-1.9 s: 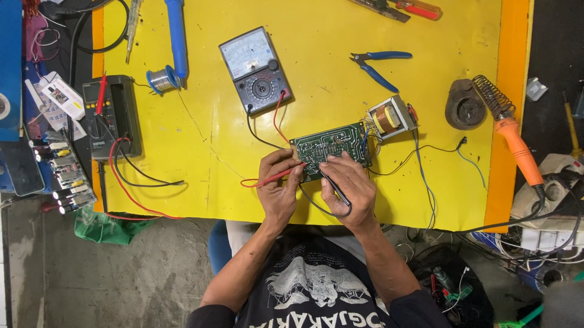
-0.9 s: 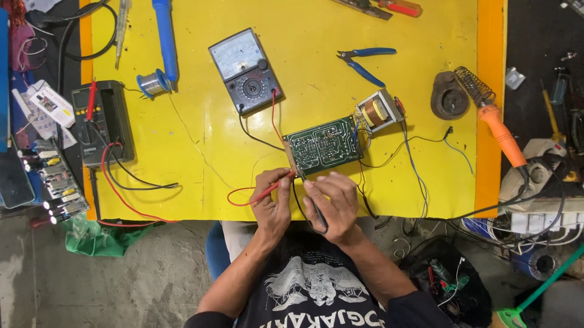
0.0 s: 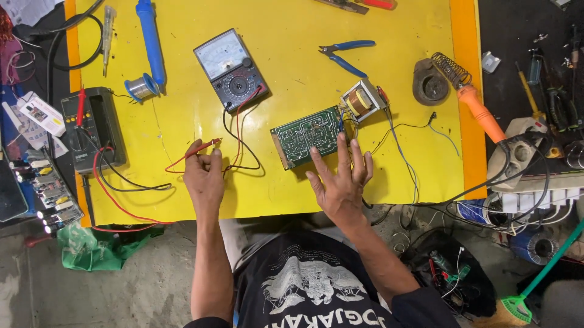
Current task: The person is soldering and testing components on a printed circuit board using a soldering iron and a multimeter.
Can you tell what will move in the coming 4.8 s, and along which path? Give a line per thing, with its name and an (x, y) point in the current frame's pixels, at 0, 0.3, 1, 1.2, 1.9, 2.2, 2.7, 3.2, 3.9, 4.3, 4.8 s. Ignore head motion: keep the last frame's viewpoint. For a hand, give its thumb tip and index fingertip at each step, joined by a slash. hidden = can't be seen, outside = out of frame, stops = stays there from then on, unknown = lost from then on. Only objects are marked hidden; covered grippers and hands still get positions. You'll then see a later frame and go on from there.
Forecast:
red multimeter probe: (202, 147) (216, 146) (205, 129) stops
black multimeter probe: (215, 151) (230, 151) (240, 140) stops
orange soldering iron: (474, 105) (474, 105) (474, 105) (474, 105) (474, 105) (474, 105) (474, 105) (474, 105) (474, 105) (471, 104) (495, 141)
solder wire strand: (162, 141) (162, 141) (162, 141) (162, 141) (162, 141) (162, 141) (162, 141) (162, 141) (162, 141) (162, 141) (129, 124)
left hand: (216, 152)/(202, 143) (236, 154)/(221, 140) (219, 145)/(226, 146) (278, 158)/(261, 140) (296, 154)/(275, 135) (297, 154)/(276, 134) (296, 155)/(274, 135) (295, 155)/(274, 136) (294, 156)/(274, 136) (279, 166)/(259, 143) (146, 143)/(143, 133)
right hand: (308, 171)/(311, 148) (301, 169)/(307, 144) (307, 171)/(314, 151) (308, 188)/(311, 175) (296, 187)/(297, 177) (295, 186)/(295, 177) (293, 186)/(294, 177) (294, 185)/(293, 177) (422, 171)/(416, 173) (485, 128)/(500, 112) (499, 156)/(502, 146)

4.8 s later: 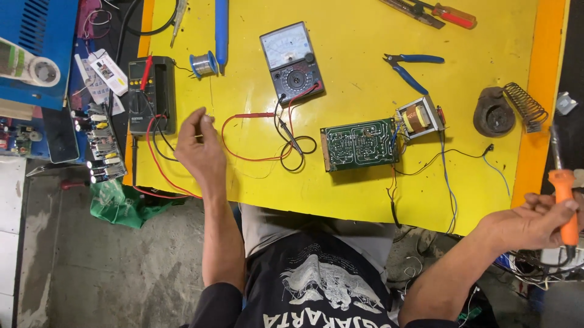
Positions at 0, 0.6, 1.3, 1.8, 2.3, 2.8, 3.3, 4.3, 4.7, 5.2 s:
orange soldering iron: (563, 190) (491, 201) (370, 179) (420, 190) (401, 193) (395, 190) (392, 190) (397, 193) (392, 190) (395, 194)
solder wire strand: (212, 102) (224, 120) (256, 120) (245, 128) (241, 124) (240, 124) (240, 124) (242, 123) stops
left hand: (205, 119)/(204, 109) (271, 150)/(267, 147) (340, 191)/(343, 179) (318, 169)/(323, 167) (332, 154)/(335, 149) (332, 153)/(335, 148) (332, 154)/(335, 149) (330, 159)/(334, 152) (331, 159)/(333, 150) (330, 162)/(330, 155)
right hand: (565, 207)/(570, 197) (494, 227)/(507, 213) (350, 196)/(362, 192) (415, 205)/(426, 191) (399, 198)/(403, 190) (394, 197)/(396, 189) (388, 195)/(392, 188) (394, 198)/(397, 191) (389, 199)/(400, 196) (388, 200)/(396, 195)

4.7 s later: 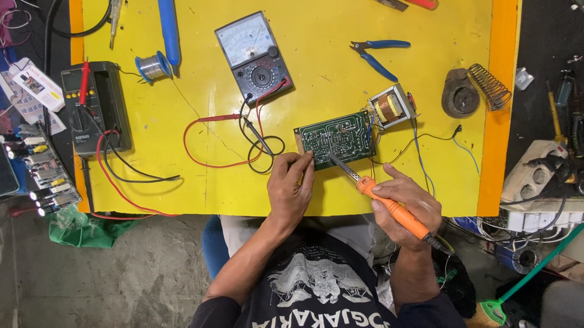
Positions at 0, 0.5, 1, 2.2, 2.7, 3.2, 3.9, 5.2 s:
orange soldering iron: (376, 193) (379, 195) (373, 196) (365, 199) (379, 195) (381, 187) stops
right hand: (373, 200)/(384, 198) (372, 201)/(378, 194) (365, 201)/(371, 196) (355, 204)/(360, 197) (375, 202)/(382, 193) (379, 189)/(382, 181) stops

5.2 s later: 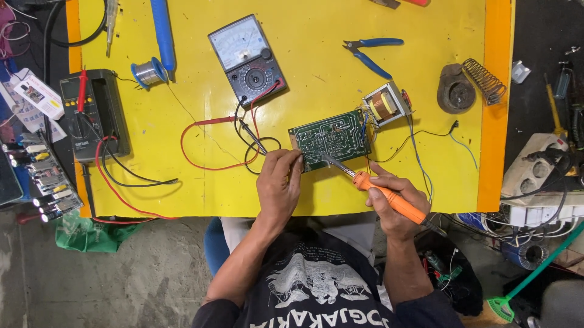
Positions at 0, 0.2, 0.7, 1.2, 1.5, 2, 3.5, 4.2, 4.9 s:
orange soldering iron: (372, 186) (371, 186) (370, 193) (361, 199) (358, 198) (356, 200) (374, 193) (366, 193) (366, 194)
solder wire strand: (205, 133) (205, 134) (206, 131) (206, 131) (207, 130) (206, 131) (218, 130) (211, 129) (209, 131)
left hand: (298, 159)/(301, 152) (298, 159)/(300, 152) (295, 162)/(294, 149) (303, 157)/(300, 153) (303, 157)/(301, 153) (303, 157)/(300, 154) (298, 174)/(299, 170) (298, 177)/(299, 173) (298, 179)/(298, 175)
right hand: (370, 187)/(372, 180) (371, 187)/(372, 180) (367, 200)/(372, 191) (354, 206)/(358, 195) (351, 207)/(355, 195) (346, 207)/(350, 196) (369, 199)/(369, 189) (360, 198)/(362, 189) (362, 199)/(362, 191)

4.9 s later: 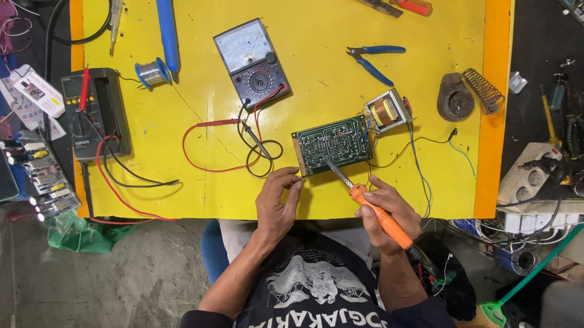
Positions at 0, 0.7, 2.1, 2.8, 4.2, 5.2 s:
orange soldering iron: (367, 200) (376, 193) (362, 201) (356, 206) (371, 203) (361, 199)
solder wire strand: (213, 134) (226, 133) (207, 137) stops
left hand: (299, 184)/(299, 179) (304, 186)/(311, 179) (298, 167)/(298, 167) (301, 168)/(300, 166) (289, 174)/(288, 167) (294, 169)/(294, 171)
right hand: (363, 206)/(363, 197) (362, 209)/(368, 194) (357, 207)/(362, 199) (351, 210)/(353, 202) (366, 208)/(369, 200) (356, 204)/(359, 196)

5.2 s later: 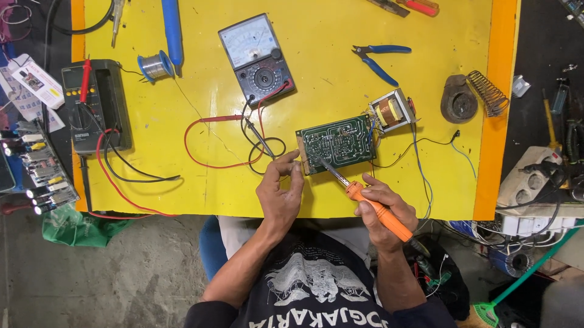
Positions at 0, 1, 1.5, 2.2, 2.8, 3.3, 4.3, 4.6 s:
orange soldering iron: (365, 198) (364, 197) (365, 197) (376, 199) (340, 184) (365, 200) (358, 201) (360, 199)
solder wire strand: (212, 131) (214, 130) (214, 130) (216, 132) (228, 129) (224, 131) (220, 130) (219, 130)
left hand: (297, 167)/(297, 169) (296, 169)/(296, 170) (297, 169)/(297, 170) (292, 169)/(293, 169) (315, 191)/(315, 189) (294, 170)/(295, 171) (294, 164)/(294, 165) (293, 165)/(293, 166)
right hand: (360, 203)/(362, 195) (362, 201)/(363, 193) (362, 200)/(363, 192) (375, 205)/(377, 196) (324, 195)/(330, 188) (357, 206)/(361, 198) (355, 205)/(355, 196) (357, 203)/(356, 195)

